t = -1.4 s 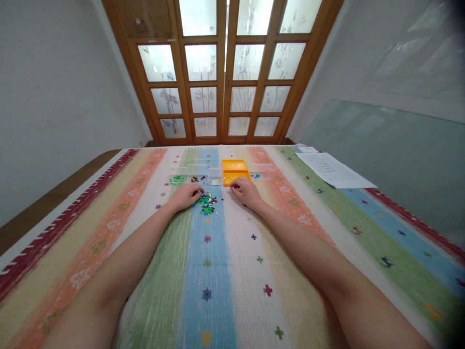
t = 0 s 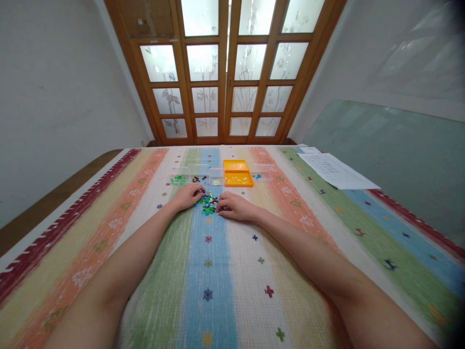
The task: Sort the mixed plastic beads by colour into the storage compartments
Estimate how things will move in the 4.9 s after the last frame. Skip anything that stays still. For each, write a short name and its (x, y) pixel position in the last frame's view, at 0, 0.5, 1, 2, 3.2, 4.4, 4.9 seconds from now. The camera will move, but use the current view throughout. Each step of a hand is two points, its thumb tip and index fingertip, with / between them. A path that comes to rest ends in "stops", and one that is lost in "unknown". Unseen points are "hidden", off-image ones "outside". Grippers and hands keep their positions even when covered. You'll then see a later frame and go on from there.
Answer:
white plastic bead: (217, 209) (225, 193) (243, 179) hidden hidden hidden hidden
green plastic bead: hidden hidden hidden hidden (210, 198) (182, 178) hidden
left hand: (203, 194)/(205, 194) (202, 194)/(205, 194) (204, 193)/(208, 192) (209, 195)/(218, 194) (210, 198)/(216, 197) (184, 175)/(189, 175) (187, 180)/(190, 181)
right hand: (220, 214)/(219, 214) (226, 195)/(226, 196) (244, 178)/(244, 179) (233, 188)/(232, 189) (225, 195)/(218, 189) (227, 200)/(224, 201) (226, 201)/(223, 201)

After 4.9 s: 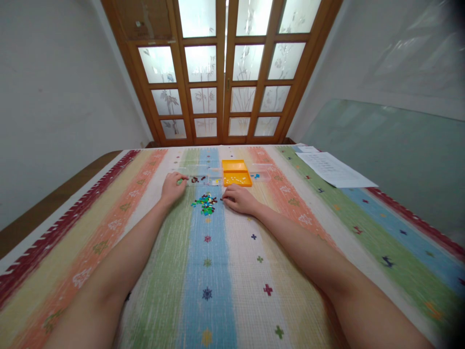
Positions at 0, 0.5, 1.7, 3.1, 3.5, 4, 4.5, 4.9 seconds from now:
yellow plastic bead: hidden hidden hidden hidden (197, 205) (214, 182) (217, 182) hidden
left hand: (185, 181)/(189, 181) (196, 200)/(196, 201) (190, 182)/(193, 175) (192, 183)/(195, 179) (192, 183)/(195, 180) (192, 184)/(195, 180) (193, 184)/(196, 180) (197, 190)/(201, 186)
right hand: (225, 201)/(222, 201) (224, 200)/(223, 201) (216, 204)/(214, 205) (201, 210)/(196, 211) (200, 209)/(196, 210) (216, 183)/(211, 181) (219, 181)/(214, 178) (212, 193)/(208, 193)

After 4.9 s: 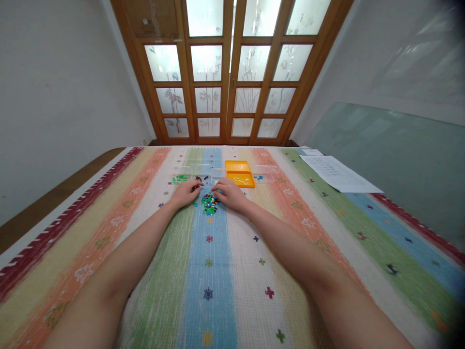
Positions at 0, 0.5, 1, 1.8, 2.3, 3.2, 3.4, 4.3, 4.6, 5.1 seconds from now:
yellow plastic bead: hidden hidden (205, 200) (211, 190) (221, 180) hidden hidden hidden hidden hidden
yellow plastic bead: hidden hidden hidden hidden hidden hidden (212, 203) (214, 192) (223, 181) (220, 182)
right hand: (215, 193)/(211, 193) (206, 202)/(206, 201) (206, 202)/(206, 202) (213, 192)/(211, 192) (224, 181)/(219, 176) (217, 205)/(214, 207) (216, 206)/(211, 206) (216, 196)/(214, 196) (226, 183)/(223, 182) (226, 182)/(221, 179)

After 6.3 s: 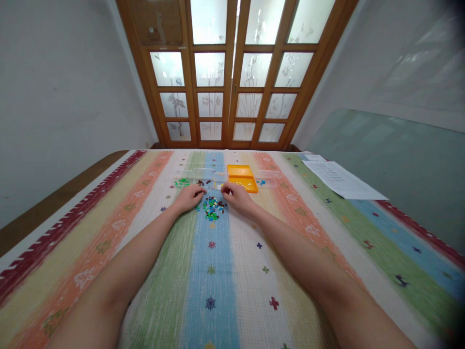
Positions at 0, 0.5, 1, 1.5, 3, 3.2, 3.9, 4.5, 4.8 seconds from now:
green plastic bead: hidden hidden hidden (199, 206) (203, 200) (197, 188) (177, 180) hidden hidden
blue plastic bead: hidden hidden hidden hidden hidden hidden (218, 208) (237, 183) (259, 180)
left hand: (203, 194)/(207, 194) (203, 194)/(207, 194) (198, 201)/(198, 204) (195, 207)/(197, 208) (203, 203)/(202, 204) (196, 192)/(196, 192) (178, 180)/(179, 179) (195, 187)/(197, 180) (208, 197)/(211, 196)
right hand: (225, 195)/(222, 195) (227, 187)/(223, 181) (227, 187)/(224, 181) (224, 192)/(220, 191) (223, 210)/(219, 210) (224, 210)/(221, 210) (221, 212)/(219, 212) (239, 187)/(236, 185) (263, 181)/(262, 180)

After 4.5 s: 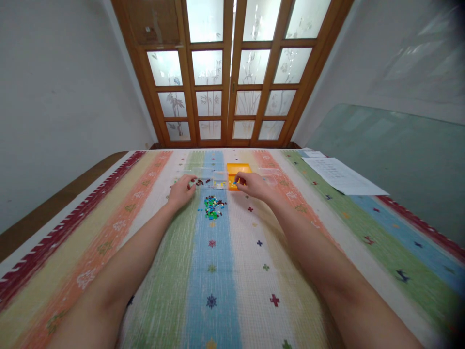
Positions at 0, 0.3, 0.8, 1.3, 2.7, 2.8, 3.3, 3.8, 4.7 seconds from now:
blue plastic bead: (237, 181) (259, 178) hidden hidden hidden hidden hidden hidden hidden
dark brown plastic bead: hidden hidden (211, 197) (207, 193) (200, 183) (200, 183) hidden hidden hidden
blue plastic bead: hidden hidden hidden hidden hidden hidden (222, 196) (238, 181) hidden
left hand: (195, 186)/(197, 180) (208, 196)/(211, 195) (210, 199)/(213, 199) (208, 195)/(209, 195) (198, 186)/(202, 180) (198, 187)/(202, 181) (202, 189)/(207, 185) (205, 192)/(209, 189) (206, 193)/(210, 191)
right hand: (239, 185)/(236, 184) (263, 180)/(262, 178) (257, 176)/(257, 178) (229, 197)/(229, 198) (219, 201)/(214, 201) (220, 200)/(217, 202) (223, 195)/(222, 199) (240, 181)/(236, 184) (217, 215)/(212, 214)

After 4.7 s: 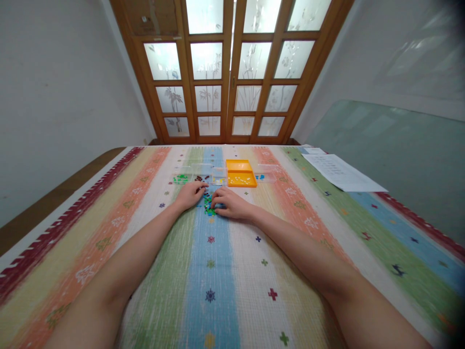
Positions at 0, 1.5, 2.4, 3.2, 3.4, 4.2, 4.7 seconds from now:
yellow plastic bead: hidden (213, 200) (226, 180) hidden hidden hidden hidden
yellow plastic bead: hidden hidden hidden (211, 212) (211, 210) (225, 182) (221, 182)
right hand: (216, 211)/(211, 210) (214, 207)/(213, 207) (227, 183)/(223, 179) (213, 214)/(214, 213) (213, 215)/(212, 215) (228, 185)/(224, 181) (228, 184)/(223, 180)

